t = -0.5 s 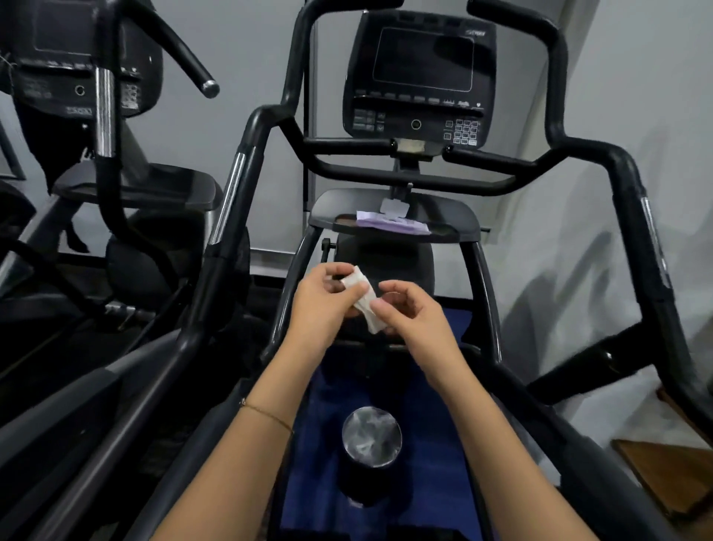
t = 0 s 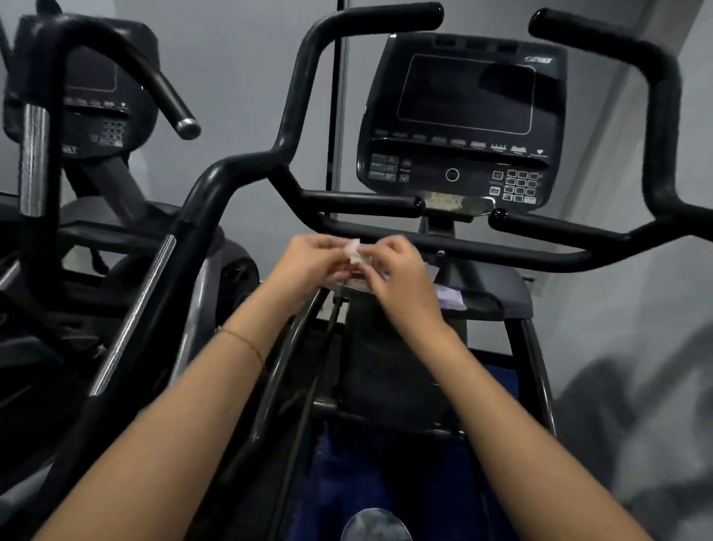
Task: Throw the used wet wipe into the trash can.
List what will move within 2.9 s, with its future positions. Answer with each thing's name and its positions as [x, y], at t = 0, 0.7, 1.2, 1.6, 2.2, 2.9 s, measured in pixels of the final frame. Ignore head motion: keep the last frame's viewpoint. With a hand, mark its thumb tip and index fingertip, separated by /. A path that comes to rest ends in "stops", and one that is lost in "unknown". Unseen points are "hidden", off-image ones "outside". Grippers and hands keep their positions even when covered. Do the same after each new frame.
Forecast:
white wet wipe: [354, 253] [337, 199] [323, 217] [382, 195] [409, 267] [439, 347]
left hand: [350, 254]/[360, 249] [310, 192]/[323, 188] [310, 193]/[321, 189] [310, 194]/[322, 190] [308, 198]/[321, 191] [442, 336]/[444, 346]
right hand: [360, 262]/[359, 250] [353, 204]/[348, 203] [323, 219]/[327, 217] [382, 202]/[383, 196] [392, 191]/[389, 183] [443, 338]/[437, 333]

